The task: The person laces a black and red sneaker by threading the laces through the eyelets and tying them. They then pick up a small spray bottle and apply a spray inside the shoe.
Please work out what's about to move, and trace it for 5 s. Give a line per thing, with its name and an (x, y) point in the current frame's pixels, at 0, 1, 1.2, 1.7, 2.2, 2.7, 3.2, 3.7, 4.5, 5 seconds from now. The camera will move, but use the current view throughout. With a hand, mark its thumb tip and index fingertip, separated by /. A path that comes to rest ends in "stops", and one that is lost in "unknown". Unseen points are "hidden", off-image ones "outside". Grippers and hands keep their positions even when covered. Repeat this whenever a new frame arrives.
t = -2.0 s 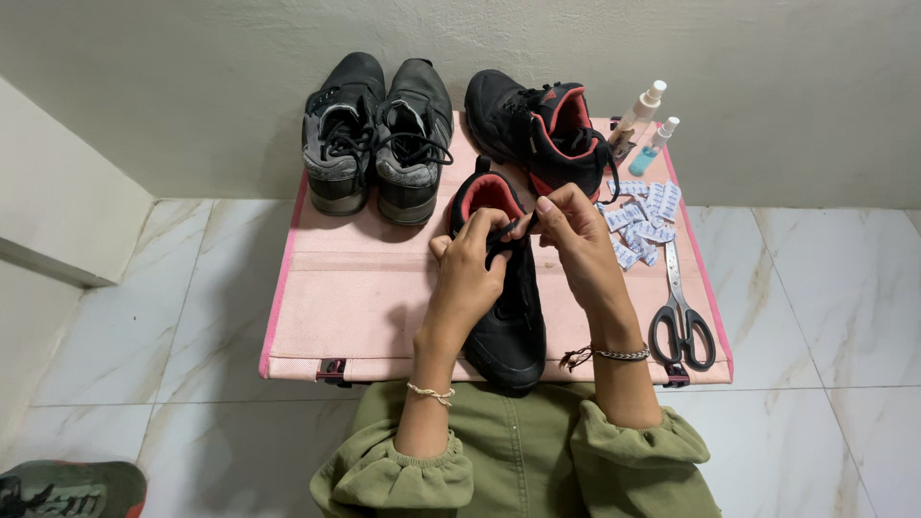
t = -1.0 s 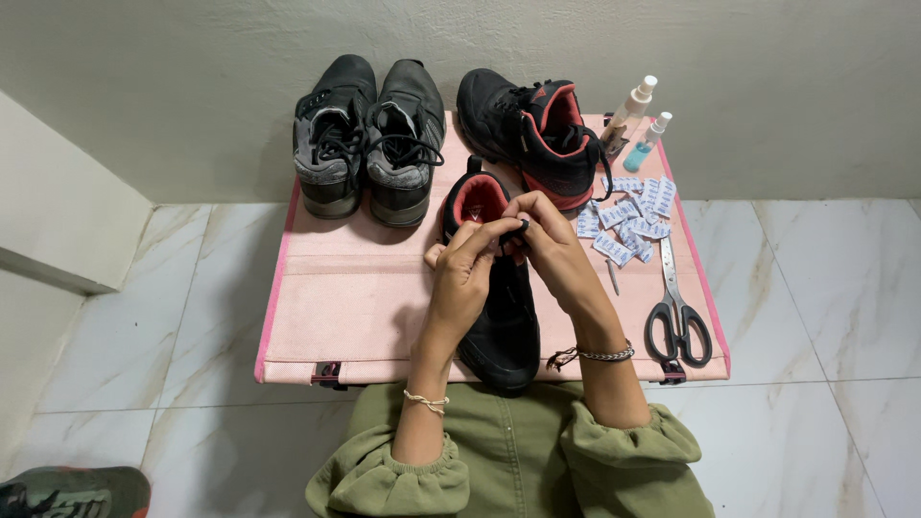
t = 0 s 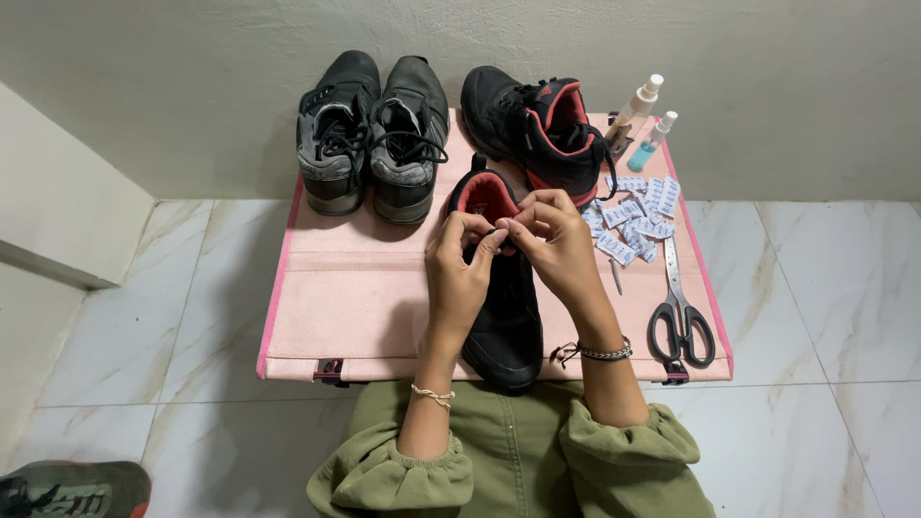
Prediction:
black and red sneaker: (497, 278) (495, 277) (498, 277) (498, 278) (499, 277) (499, 279) (497, 279) (494, 278) (497, 275) (471, 279)
left hand: (501, 225)/(489, 230) (501, 222)/(489, 230) (493, 219)/(481, 229) (490, 219)/(481, 231) (492, 218)/(489, 226) (495, 217)/(486, 224) (469, 213)/(468, 228) (456, 222)/(451, 232) (515, 270)/(451, 249) (509, 297)/(467, 220)
right hand: (504, 223)/(509, 224) (501, 259)/(503, 247) (499, 250)/(502, 231) (508, 235)/(514, 235) (506, 235)/(515, 237) (517, 227)/(521, 230) (529, 226)/(532, 235) (546, 244)/(546, 251) (527, 230)/(522, 210) (531, 250)/(537, 253)

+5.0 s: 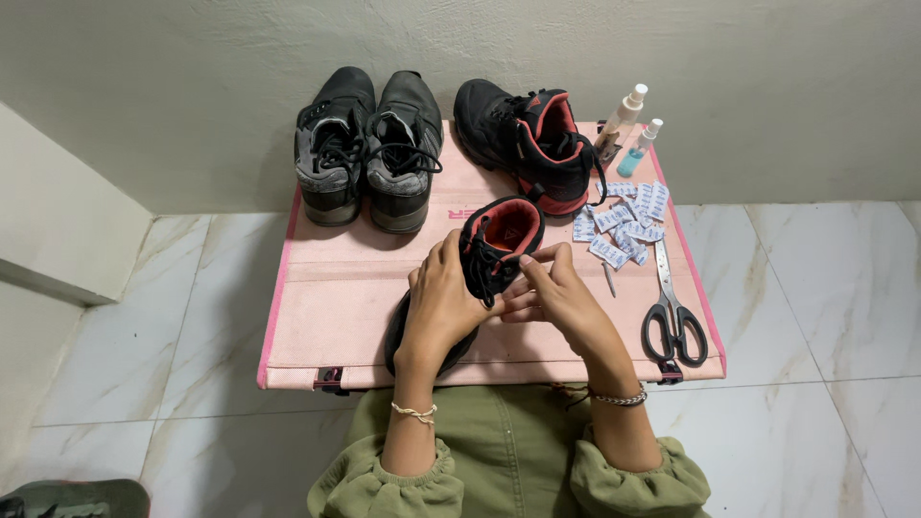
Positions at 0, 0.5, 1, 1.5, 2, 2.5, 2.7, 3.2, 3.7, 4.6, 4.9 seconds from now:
black and red sneaker: (466, 285) (455, 292) (459, 296) (456, 296) (457, 278) (451, 297) (454, 292) (462, 287) (462, 291) (455, 294) (455, 295)
tall beige spray bottle: (619, 125) (619, 125) (619, 125) (619, 125) (619, 125) (612, 128) (615, 128) (633, 130) (617, 293) (578, 289) (575, 282)
left hand: (503, 301)/(461, 229) (480, 315)/(491, 248) (488, 357)/(473, 246) (504, 326)/(494, 257) (513, 321)/(487, 239) (510, 342)/(478, 258) (516, 338)/(480, 254) (509, 302)/(487, 253) (478, 270)/(489, 256) (480, 269)/(486, 253) (470, 270)/(485, 253)
right hand: (523, 256)/(530, 258) (540, 244)/(526, 238) (538, 252)/(531, 238) (532, 270)/(522, 260) (613, 172)/(609, 163) (610, 114)/(650, 98) (610, 110)/(627, 111) (634, 102)/(651, 91) (625, 289)/(606, 252) (548, 276)/(578, 304) (549, 267)/(572, 288)

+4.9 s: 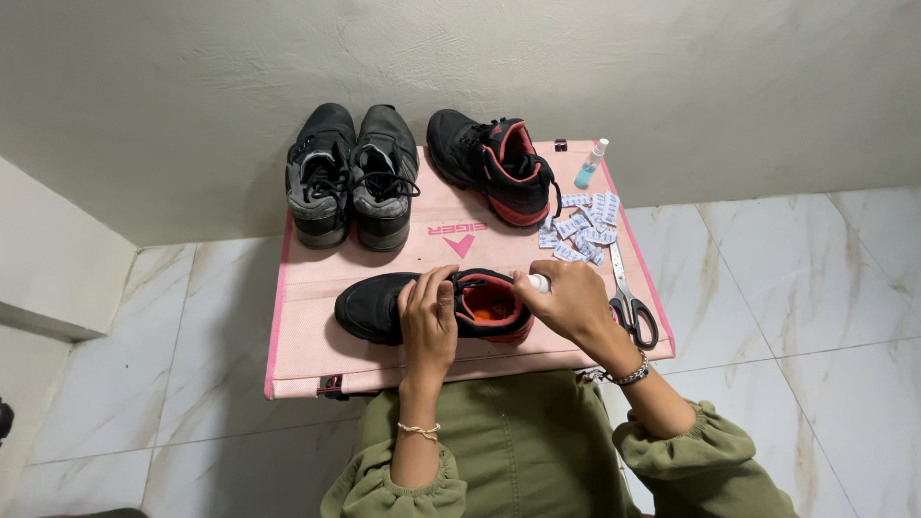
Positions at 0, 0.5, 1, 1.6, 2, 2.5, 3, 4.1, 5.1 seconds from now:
black and red sneaker: (436, 307) (435, 308) (438, 306) (449, 298) (453, 302) (449, 293) (443, 292) (443, 300) (441, 302)
tall beige spray bottle: (540, 288) (536, 288) (554, 269) (590, 179) (581, 140) (584, 128) (567, 140) stops
white silica gel packet: hidden hidden hidden hidden hidden hidden (585, 217) (499, 284) (503, 278)
left hand: (447, 285)/(460, 268) (444, 284)/(460, 269) (448, 285)/(460, 269) (456, 280)/(463, 264) (455, 306)/(461, 279) (454, 284)/(457, 271) (452, 277)/(456, 263) (503, 295)/(491, 277) (489, 286)/(483, 265)
right hand: (514, 277)/(536, 293) (511, 278)/(532, 293) (531, 252)/(539, 281) (575, 178)/(596, 162) (563, 144)/(583, 128) (570, 134)/(593, 121) (584, 213)/(583, 206) (512, 299)/(502, 294) (526, 273)/(526, 280)

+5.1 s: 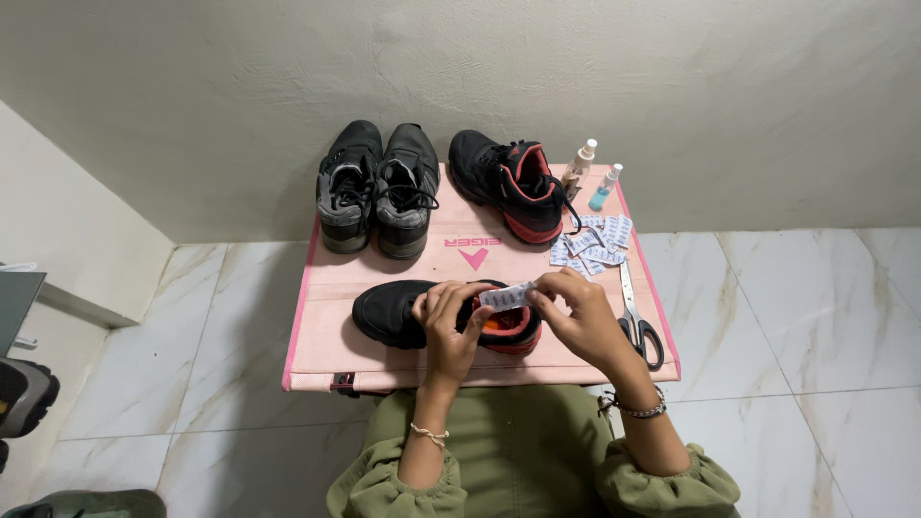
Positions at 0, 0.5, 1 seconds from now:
white silica gel packet: (507, 298) (498, 315) (497, 312)
left hand: (493, 304)/(489, 285) (442, 294)/(443, 278) (475, 349)/(454, 280)
right hand: (530, 294)/(529, 301) (519, 317)/(520, 304) (528, 357)/(531, 280)

